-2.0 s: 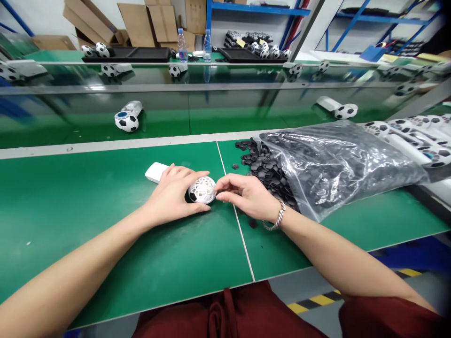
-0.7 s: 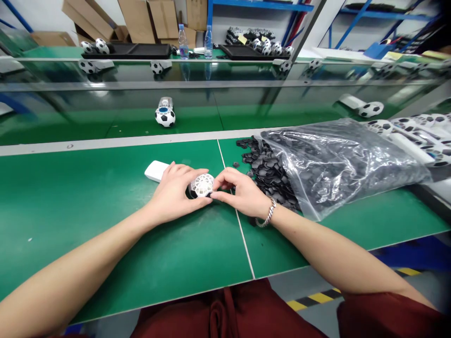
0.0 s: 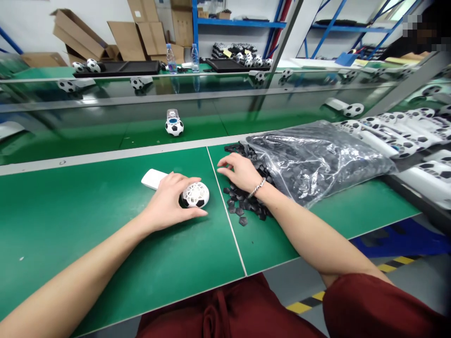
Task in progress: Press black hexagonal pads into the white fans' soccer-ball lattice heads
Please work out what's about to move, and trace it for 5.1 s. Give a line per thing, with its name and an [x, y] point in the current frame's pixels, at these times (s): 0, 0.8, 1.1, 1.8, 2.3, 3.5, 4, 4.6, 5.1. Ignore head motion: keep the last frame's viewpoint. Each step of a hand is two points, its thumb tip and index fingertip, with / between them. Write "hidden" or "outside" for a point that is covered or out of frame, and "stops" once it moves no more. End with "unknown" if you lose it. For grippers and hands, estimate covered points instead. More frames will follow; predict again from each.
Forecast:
white soccer-ball handheld fan: [190, 193] [184, 194] [183, 194] [185, 195] [188, 195] [190, 189] [188, 190] [195, 163] [197, 110]
white soccer-ball handheld fan: [7, 131] [7, 131] [7, 131] [7, 131] [7, 131] [7, 131] [7, 131] [7, 131] [129, 124]
black hexagonal pad: [201, 203] [185, 207] hidden hidden hidden hidden hidden hidden hidden
black hexagonal pad: hidden [212, 189] [201, 199] [200, 203] [200, 204] [188, 206] hidden hidden hidden
black hexagonal pad: hidden hidden hidden hidden hidden [207, 194] [198, 199] [195, 177] hidden
left hand: [205, 212]/[200, 182] [194, 212]/[204, 189] [201, 211]/[205, 190] [201, 207]/[206, 192] [205, 212]/[206, 193] [198, 208]/[199, 185] [199, 205]/[200, 187] [196, 179]/[197, 164] [159, 119]/[155, 112]
right hand: [217, 172]/[217, 171] [211, 191]/[210, 186] [208, 200]/[201, 204] [201, 203]/[207, 196] [225, 188]/[225, 183] [207, 198]/[206, 195] [199, 200]/[199, 200] [209, 185]/[213, 180] [234, 176]/[230, 176]

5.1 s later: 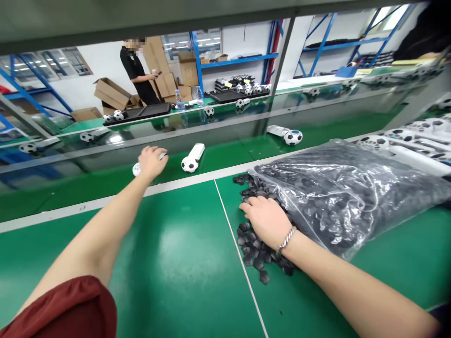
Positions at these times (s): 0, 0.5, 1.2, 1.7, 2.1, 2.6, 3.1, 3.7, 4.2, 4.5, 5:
white soccer-ball handheld fan: [142, 166] [148, 184] [192, 245] [199, 245] [199, 249] [202, 246] [202, 246] [204, 242] [201, 239] stops
black hexagonal pad: hidden hidden hidden [217, 235] [214, 249] [214, 249] [213, 248] [211, 248] [200, 247] [196, 245] [195, 245]
left hand: [170, 157]/[166, 151] [156, 194]/[154, 185] [201, 278]/[200, 231] [217, 255]/[208, 216] [220, 261]/[212, 219] [219, 258]/[213, 220] [219, 256]/[214, 220] [204, 249]/[210, 219] [189, 239]/[212, 217] [208, 259]/[208, 213] [215, 250]/[212, 222]
right hand: [248, 213]/[243, 212] [250, 208]/[248, 210] [230, 217]/[227, 216] [221, 234]/[221, 235] [215, 253]/[219, 250] [219, 251]/[224, 239] [217, 251]/[221, 233] [241, 232]/[240, 228] [239, 221]/[233, 220] [220, 247]/[215, 252] [214, 248]/[209, 225]

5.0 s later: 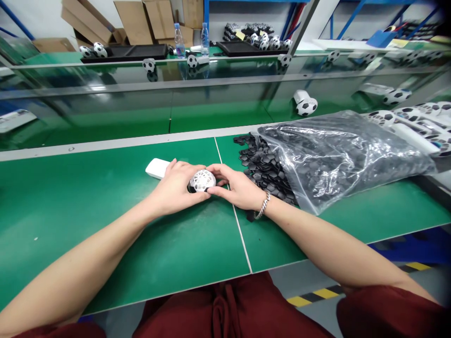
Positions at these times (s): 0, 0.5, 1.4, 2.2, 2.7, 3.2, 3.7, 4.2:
white soccer-ball handheld fan: [197, 180] [196, 183] [203, 182] [203, 181] [205, 178] [207, 179] stops
black hexagonal pad: [206, 190] [200, 195] [195, 195] [196, 193] [196, 193] hidden hidden hidden
black hexagonal pad: hidden hidden [213, 191] [212, 191] [211, 192] [200, 195] [196, 195] [195, 195]
left hand: [210, 193]/[209, 172] [203, 198]/[213, 175] [205, 199]/[218, 176] [214, 196]/[216, 178] [214, 199]/[210, 173] [208, 200]/[214, 175] [203, 199]/[215, 178] [203, 199]/[215, 177]
right hand: [209, 191]/[206, 172] [236, 175]/[237, 176] [216, 191]/[215, 192] [213, 189]/[219, 187] [232, 195]/[231, 193] [223, 184]/[220, 183] [225, 177]/[218, 180] [220, 188]/[219, 188]

